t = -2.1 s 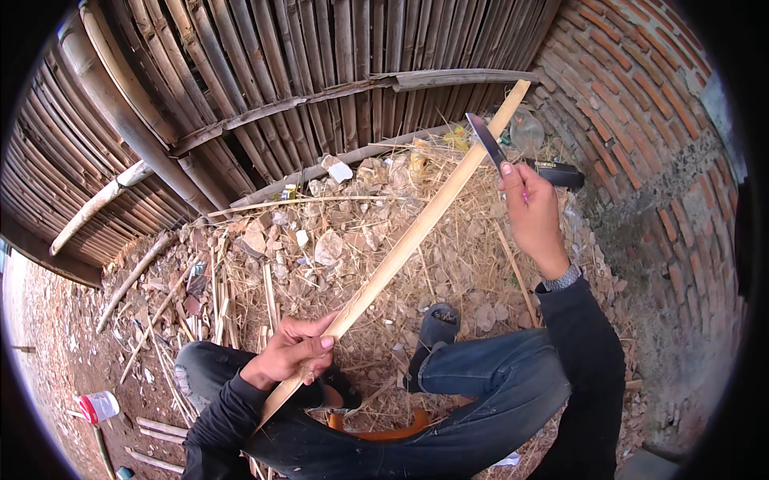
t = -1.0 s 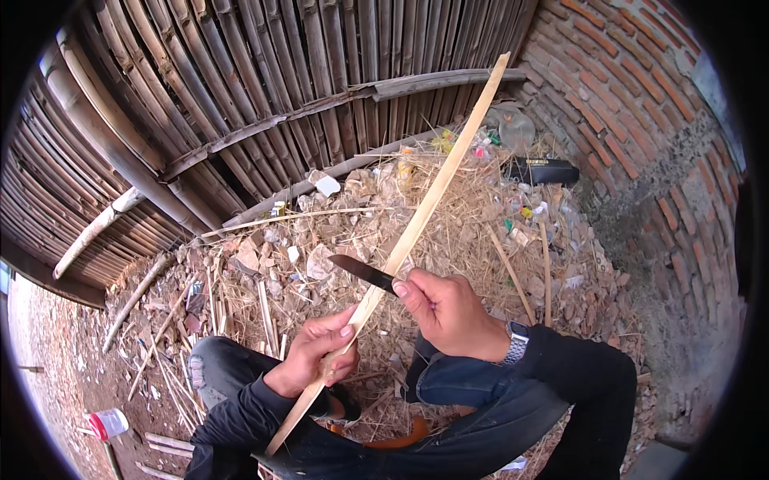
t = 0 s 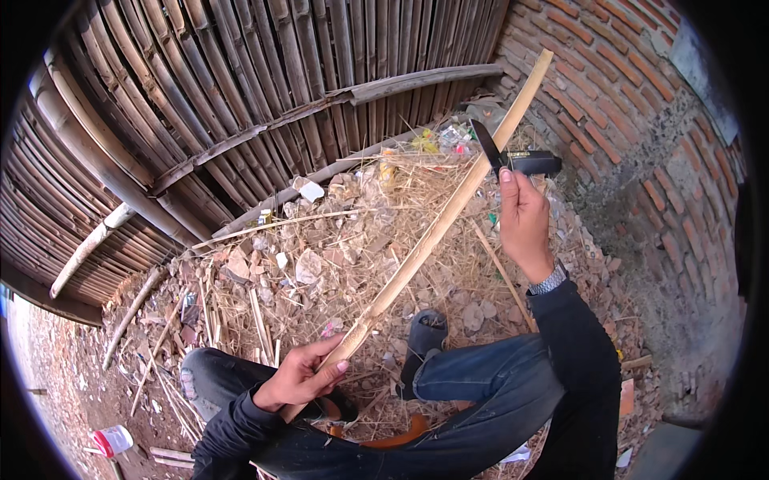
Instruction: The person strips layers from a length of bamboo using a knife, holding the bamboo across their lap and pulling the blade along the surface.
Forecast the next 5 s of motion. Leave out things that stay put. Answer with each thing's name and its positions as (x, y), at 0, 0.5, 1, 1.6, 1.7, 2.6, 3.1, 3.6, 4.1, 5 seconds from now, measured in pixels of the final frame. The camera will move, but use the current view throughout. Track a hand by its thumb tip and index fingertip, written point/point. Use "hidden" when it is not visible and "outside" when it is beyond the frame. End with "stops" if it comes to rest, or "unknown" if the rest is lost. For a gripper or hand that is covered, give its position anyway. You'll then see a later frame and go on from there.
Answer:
long pale bamboo strip: (433, 238) (381, 226) (377, 225) (374, 227) (377, 228) (381, 231) (384, 234) (386, 234) (414, 237) (395, 239)
knife with pink handle: (501, 168) (377, 278) (375, 284) (410, 250) (414, 250) (453, 240) (459, 248) (457, 247) (403, 275) (405, 276)
left hand: (343, 364)/(352, 335) (330, 346)/(343, 316) (331, 346)/(342, 313) (331, 349)/(338, 317) (331, 350)/(339, 318) (334, 351)/(341, 318) (336, 351)/(342, 319) (335, 352)/(342, 321) (348, 363)/(352, 329) (341, 354)/(346, 322)
right hand: (497, 180)/(500, 202) (390, 268)/(406, 282) (389, 272)/(405, 282) (395, 263)/(399, 278) (397, 262)/(402, 278) (434, 262)/(415, 275) (446, 266)/(418, 289) (436, 270)/(415, 282) (377, 300)/(396, 297) (399, 285)/(410, 281)

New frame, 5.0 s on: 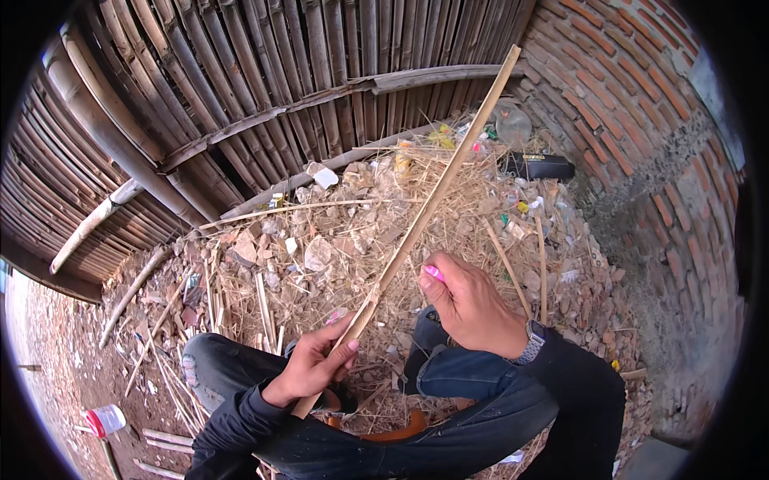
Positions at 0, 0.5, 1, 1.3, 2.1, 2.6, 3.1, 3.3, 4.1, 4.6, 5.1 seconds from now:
long pale bamboo strip: (416, 232) (422, 236) (406, 244) (404, 248) (348, 278) (360, 277) (394, 275) (404, 263) (380, 277) (382, 293) (418, 311)
knife with pink handle: (428, 269) (404, 300) (403, 285) (439, 238) (565, 137) (422, 216) (444, 201) (456, 193) (410, 256) (551, 163) (500, 172)
left hand: (354, 345)/(360, 313) (351, 350)/(361, 314) (346, 344)/(358, 312) (344, 350)/(357, 320) (264, 427)/(274, 402) (301, 410)/(308, 379) (335, 410)/(339, 376) (353, 387)/(356, 353) (353, 336)/(367, 332) (302, 398)/(318, 383) (366, 393)/(377, 360)
right hand: (423, 278)/(432, 274) (395, 309)/(422, 305) (406, 271)/(436, 269) (436, 240)/(463, 244) (562, 138)/(574, 153) (412, 230)/(445, 216) (409, 229)/(436, 225) (414, 227)/(445, 224) (406, 266)/(429, 268) (545, 164)/(544, 188) (474, 187)/(478, 205)

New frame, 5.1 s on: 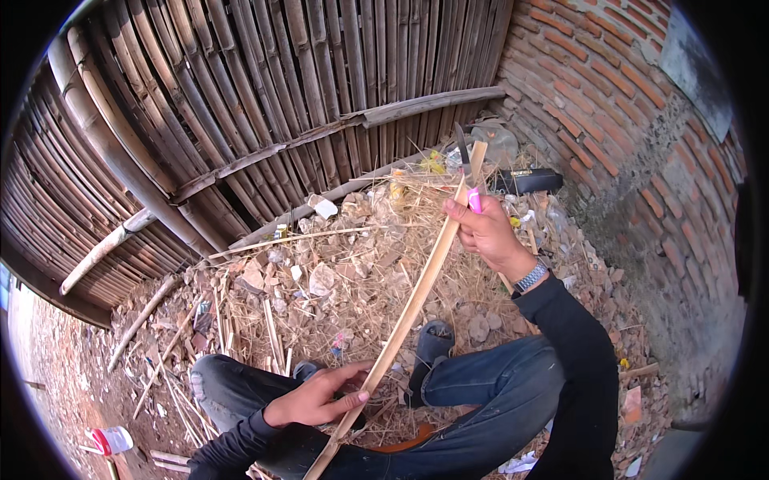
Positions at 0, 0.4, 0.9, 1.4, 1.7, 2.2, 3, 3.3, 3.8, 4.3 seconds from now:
long pale bamboo strip: (408, 314) (356, 310) (361, 317) (376, 318) (383, 321) (369, 320) (354, 313) (364, 312) (431, 296) (386, 275)
knife with pink handle: (471, 186) (419, 253) (399, 280) (492, 179) (483, 188) (476, 194) (407, 236) (407, 234) (508, 169) (437, 214)
left hand: (367, 394)/(376, 364) (356, 333)/(363, 306) (349, 342)/(361, 321) (357, 354)/(367, 332) (359, 356)/(371, 331) (353, 350)/(363, 326) (345, 342)/(357, 320) (353, 341)/(364, 319) (365, 380)/(387, 374) (335, 342)/(360, 342)
right hand: (449, 201)/(454, 217) (414, 258)/(437, 271) (392, 280)/(420, 288) (493, 183)/(498, 204) (484, 188)/(483, 202) (477, 191)/(480, 215) (410, 236)/(423, 257) (398, 245)/(408, 267) (490, 174)/(484, 187) (441, 216)/(451, 239)

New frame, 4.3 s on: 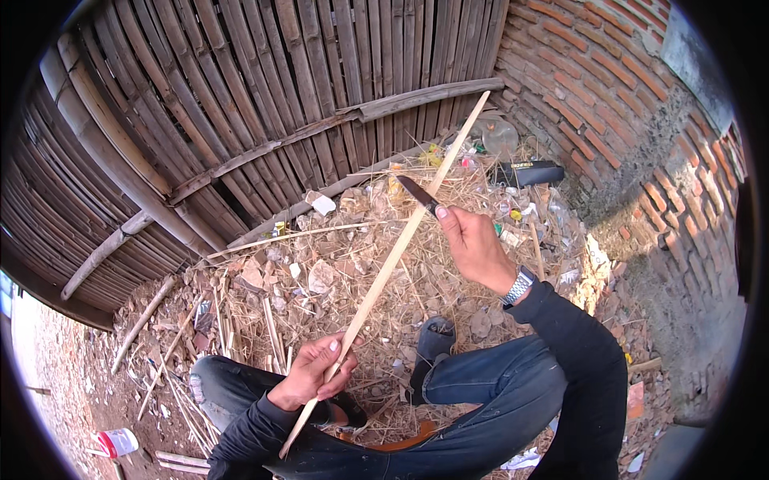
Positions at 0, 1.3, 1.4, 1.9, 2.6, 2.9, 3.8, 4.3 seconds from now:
long pale bamboo strip: (386, 274) (364, 276) (360, 272) (351, 262) (145, 340) (123, 330) (193, 317) (345, 372)
knife with pink handle: (437, 210) (356, 310) (379, 277) (353, 302) (533, 302) (468, 363) (488, 412) (441, 409)
left hand: (334, 343)/(360, 343) (327, 337)/(365, 334) (326, 326)/(358, 317) (340, 339)/(340, 302) (200, 436)/(185, 404) (203, 446)/(188, 418) (246, 449)/(241, 418) (332, 459)/(341, 439)
right hand: (441, 213)/(452, 236) (357, 316)/(380, 325) (364, 293)/(384, 300) (348, 324)/(353, 317) (509, 313)/(519, 318) (456, 372)/(472, 369) (459, 427)/(461, 426) (422, 418)/(422, 421)

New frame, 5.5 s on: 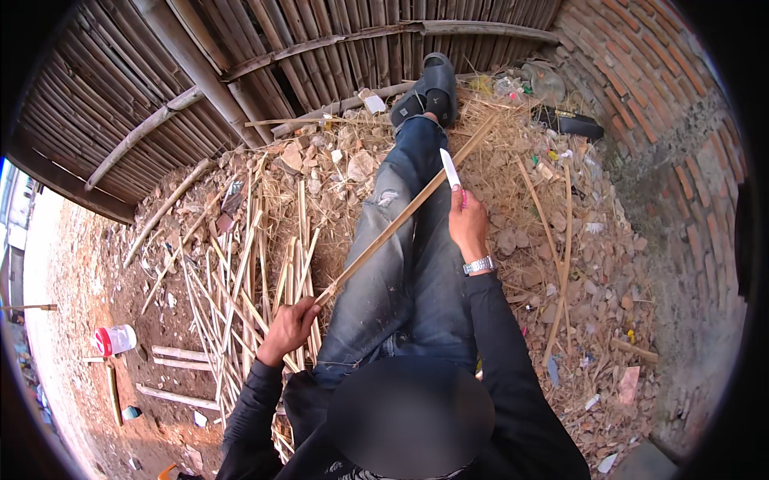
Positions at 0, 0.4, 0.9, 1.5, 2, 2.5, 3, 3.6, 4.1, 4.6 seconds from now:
long pale bamboo strip: (384, 238) (385, 234) (391, 224) (400, 222) (401, 222) (407, 214) (401, 216) (397, 253) (341, 297) (307, 315)
knife with pink handle: (458, 190) (438, 207) (392, 246) (393, 254) (395, 262) (392, 239) (389, 257) (387, 275) (393, 264) (485, 219)
left hand: (317, 307)/(312, 311) (329, 293)/(322, 298) (339, 283)/(332, 291) (353, 273)/(344, 284) (355, 276)/(347, 283) (357, 280)/(348, 285) (353, 274)/(344, 282) (344, 305)/(334, 311) (270, 370)/(263, 375) (227, 386)/(221, 389)
right hand: (449, 194)/(452, 208) (434, 209)/(436, 224) (401, 240)/(410, 253) (400, 252)/(410, 269) (398, 256)/(411, 276) (377, 251)/(389, 255) (381, 262)/(393, 266) (383, 278)/(401, 290) (389, 266)/(403, 280) (481, 217)/(484, 238)

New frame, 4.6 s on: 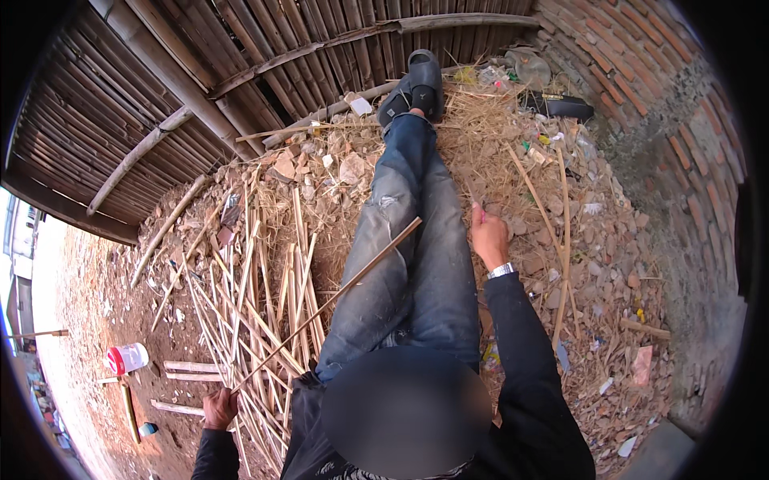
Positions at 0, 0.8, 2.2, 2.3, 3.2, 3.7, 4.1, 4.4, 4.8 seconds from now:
long pale bamboo strip: (310, 319) (362, 263) (342, 298) (360, 276) (361, 274) (331, 301) (346, 289) stops
knife with pink handle: (476, 208) (393, 263) (474, 214) (450, 220) (392, 267) (455, 211) (446, 218) (474, 198) (444, 217)
left hand: (237, 394)/(231, 397) (302, 338)/(297, 351) (266, 367)/(261, 373) (284, 350)/(277, 358) (333, 304)/(331, 309) (281, 351)/(281, 353) (298, 335)/(297, 335) stops
right hand: (471, 207)/(477, 227) (387, 269)/(405, 281) (468, 215)/(471, 235) (450, 222)/(458, 241) (388, 268)/(409, 279) (444, 214)/(456, 228) (436, 226)/(450, 242) (468, 196)/(476, 215) (442, 217)/(457, 233)

